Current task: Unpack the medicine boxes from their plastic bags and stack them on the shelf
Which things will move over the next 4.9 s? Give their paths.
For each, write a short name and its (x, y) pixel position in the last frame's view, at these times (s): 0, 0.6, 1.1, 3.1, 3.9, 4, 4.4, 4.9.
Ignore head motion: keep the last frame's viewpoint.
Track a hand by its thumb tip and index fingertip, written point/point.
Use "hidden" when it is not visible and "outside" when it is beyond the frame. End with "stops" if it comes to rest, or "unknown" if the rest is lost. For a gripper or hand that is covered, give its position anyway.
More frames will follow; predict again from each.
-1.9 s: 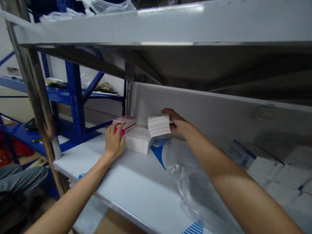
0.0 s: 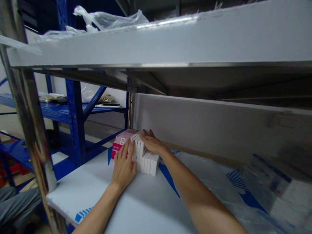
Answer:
clear plastic bag: (239, 211) (239, 211) outside (230, 201) (230, 186) (227, 181) (216, 174) (252, 196)
left hand: (132, 159)/(133, 140) (149, 170)/(156, 165) outside/(244, 219) (198, 166)/(188, 151) (182, 163)/(187, 154) (179, 159)/(182, 150) (184, 142)/(184, 137) (209, 147)/(209, 148)

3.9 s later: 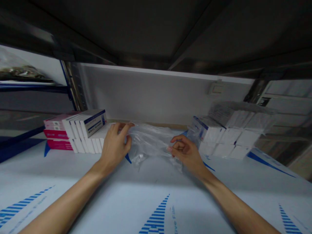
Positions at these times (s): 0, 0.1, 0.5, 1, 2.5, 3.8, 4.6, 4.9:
clear plastic bag: (152, 142) (151, 138) (146, 135) (163, 144) (156, 145) (155, 151) (155, 142) (155, 147)
left hand: (128, 134)/(134, 126) (124, 132)/(129, 123) (119, 112)/(121, 106) (149, 114)/(151, 116) (143, 128)/(140, 123) (153, 137)/(150, 131) (168, 170)/(166, 163) (175, 185)/(178, 174)
right hand: (167, 147)/(172, 143) (170, 146)/(174, 141) (182, 136)/(181, 133) (182, 142)/(183, 122) unknown

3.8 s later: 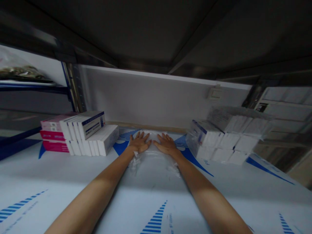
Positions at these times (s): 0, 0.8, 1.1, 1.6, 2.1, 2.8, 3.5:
clear plastic bag: (153, 155) (153, 146) (153, 150) (156, 150) stops
bunch of white and blue medicine boxes: (229, 121) (229, 121) (229, 121) (229, 121) (229, 121) (234, 120) (230, 149)
clear plastic bag: (227, 118) (227, 118) (227, 118) (227, 118) (227, 118) (232, 119) (229, 143)
left hand: (152, 140)/(149, 134) (166, 175)/(164, 168) (173, 190)/(176, 180) (178, 190)/(182, 181) (213, 145)/(213, 145) (208, 143)/(214, 131) (200, 130)/(196, 114)

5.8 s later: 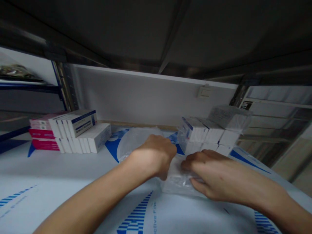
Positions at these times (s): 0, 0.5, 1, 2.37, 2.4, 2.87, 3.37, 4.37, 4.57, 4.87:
bunch of white and blue medicine boxes: (180, 174) (184, 172) (187, 170) (200, 165) (198, 165) (198, 135) (110, 116) (93, 124) (90, 124) (90, 124)
clear plastic bag: (179, 181) (184, 181) (189, 183) (197, 182) (197, 182) (152, 179) (152, 179) (152, 179) (152, 179) (179, 178)
left hand: (165, 176)/(167, 164) (170, 187)/(172, 164) (174, 190)/(175, 164) (189, 183)/(183, 150) (188, 183)/(183, 150) (174, 164)/(160, 123) (77, 138)/(82, 130) (68, 139)/(64, 119) (80, 146)/(92, 137) (132, 167)/(137, 169)

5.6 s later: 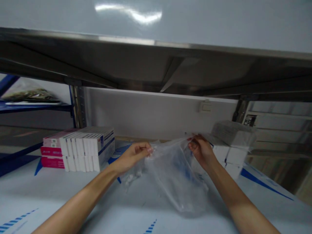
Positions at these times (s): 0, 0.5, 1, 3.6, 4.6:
clear plastic bag: (177, 174) (166, 167) (151, 162) stops
left hand: (156, 151)/(151, 157) (145, 151)/(139, 149) (145, 151)/(137, 129) (143, 146)/(141, 141) (145, 165)/(147, 152)
right hand: (190, 136)/(193, 137) (193, 138)/(192, 140) (172, 156)/(172, 152) (163, 149)/(162, 142) (162, 147)/(162, 142)

